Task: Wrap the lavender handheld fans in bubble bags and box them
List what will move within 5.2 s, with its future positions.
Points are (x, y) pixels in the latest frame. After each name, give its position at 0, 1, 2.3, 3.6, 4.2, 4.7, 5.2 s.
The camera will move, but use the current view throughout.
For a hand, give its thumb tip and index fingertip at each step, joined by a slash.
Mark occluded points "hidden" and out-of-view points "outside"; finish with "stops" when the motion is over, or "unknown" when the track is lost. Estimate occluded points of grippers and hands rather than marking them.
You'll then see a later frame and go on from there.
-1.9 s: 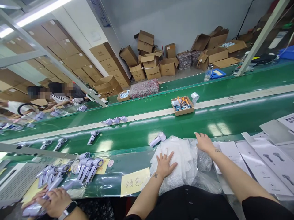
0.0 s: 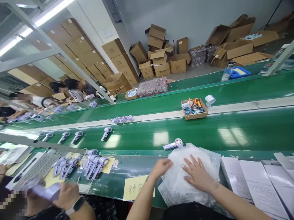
lavender handheld fan: (173, 145) (191, 161) (206, 176) (199, 207) (205, 203) (205, 216) outside
clear bubble bag: hidden hidden (180, 184) (178, 179) (185, 177) (194, 191) outside
stack of bubble bags: (186, 171) (195, 182) stops
left hand: (174, 164)/(174, 162) (176, 164)/(176, 160) (184, 207)/(184, 191) (171, 187)/(173, 186) (188, 204)/(189, 200) (195, 208)/(199, 208) outside/(216, 218)
right hand: (185, 177)/(182, 167) (185, 163)/(185, 161) (204, 179)/(206, 166) (195, 208)/(192, 193) (200, 203)/(202, 195) (212, 212)/outside outside

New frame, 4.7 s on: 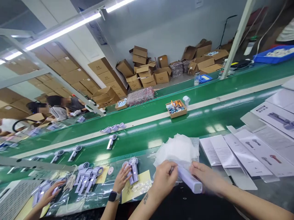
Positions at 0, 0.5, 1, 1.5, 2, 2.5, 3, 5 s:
lavender handheld fan: (187, 177) (185, 177) (175, 153) (178, 120) (186, 116) hidden hidden hidden
lavender handheld fan: (135, 168) (135, 168) (135, 168) (135, 168) (135, 168) (135, 168) (142, 155) (216, 176)
clear bubble bag: (177, 160) (185, 175) (172, 153) (175, 121) (186, 116) (191, 115) hidden hidden
white fan box: hidden (218, 150) (226, 153) (191, 117) (189, 122) (193, 116) hidden (208, 111)
left hand: (177, 168)/(180, 168) (192, 189)/(190, 168) (166, 148)/(165, 147) (169, 121)/(168, 121) (181, 117)/(180, 115) (197, 120)/(193, 118) (151, 152)/(149, 154) (186, 163)/(190, 161)
right hand: (188, 168)/(194, 177) (191, 169)/(193, 179) (222, 161)/(220, 166) (195, 119)/(190, 113) (191, 122)/(187, 116) (193, 123)/(190, 115) unknown

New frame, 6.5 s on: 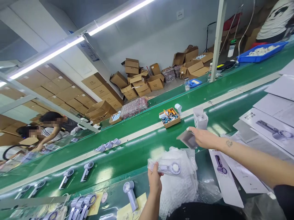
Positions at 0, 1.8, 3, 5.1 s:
lavender handheld fan: (131, 195) (130, 194) (201, 207) (194, 185)
clear bubble bag: hidden hidden (179, 188) (193, 185)
white fan box: (188, 139) (188, 127) stops
left hand: (157, 161)/(156, 162) (137, 195)/(135, 199) (177, 190)/(174, 190) unknown

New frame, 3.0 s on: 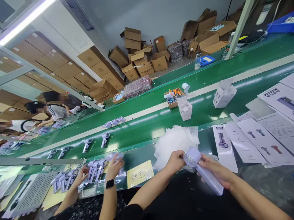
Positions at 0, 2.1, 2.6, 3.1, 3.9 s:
lavender handheld fan: (202, 170) (203, 159) hidden hidden (163, 104)
clear bubble bag: (183, 156) (200, 152) hidden hidden (163, 108)
right hand: (200, 162)/(195, 156) (215, 152)/(219, 155) (275, 103)/(271, 106) outside (178, 115)/(172, 112)

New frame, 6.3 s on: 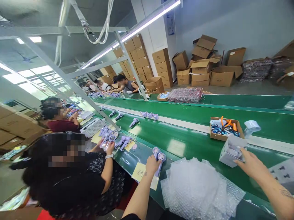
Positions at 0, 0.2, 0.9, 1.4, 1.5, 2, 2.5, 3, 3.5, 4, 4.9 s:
lavender handheld fan: (160, 162) (159, 163) (198, 197) outside outside outside outside outside outside outside (229, 142)
clear bubble bag: hidden hidden (179, 192) (178, 195) (178, 192) (189, 185) (208, 204) outside (230, 215) (211, 181) (209, 141)
white fan box: (232, 152) (235, 152) (249, 153) stops
left hand: (160, 159)/(157, 157) (161, 170)/(158, 167) (170, 215)/(174, 207) (179, 195)/(180, 197) (179, 191)/(179, 193) (178, 209)/(184, 209) (197, 213)/(201, 219) outside outside/(250, 218) (209, 178)/(204, 162) (205, 136)/(200, 134)

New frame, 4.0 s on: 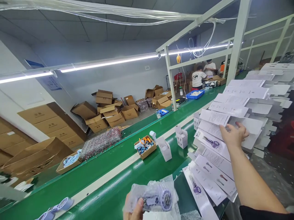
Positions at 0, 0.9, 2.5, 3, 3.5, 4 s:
lavender handheld fan: (155, 200) (140, 163) hidden hidden hidden hidden
clear bubble bag: (151, 198) (139, 166) hidden hidden hidden hidden
white fan box: (227, 133) (153, 174) (155, 158) stops
left hand: (141, 197)/(138, 189) (131, 166)/(129, 168) outside outside outside outside
right hand: (221, 125)/(223, 127) (156, 170)/(151, 170) (153, 176)/(154, 173) (148, 213)/(149, 212) outside outside

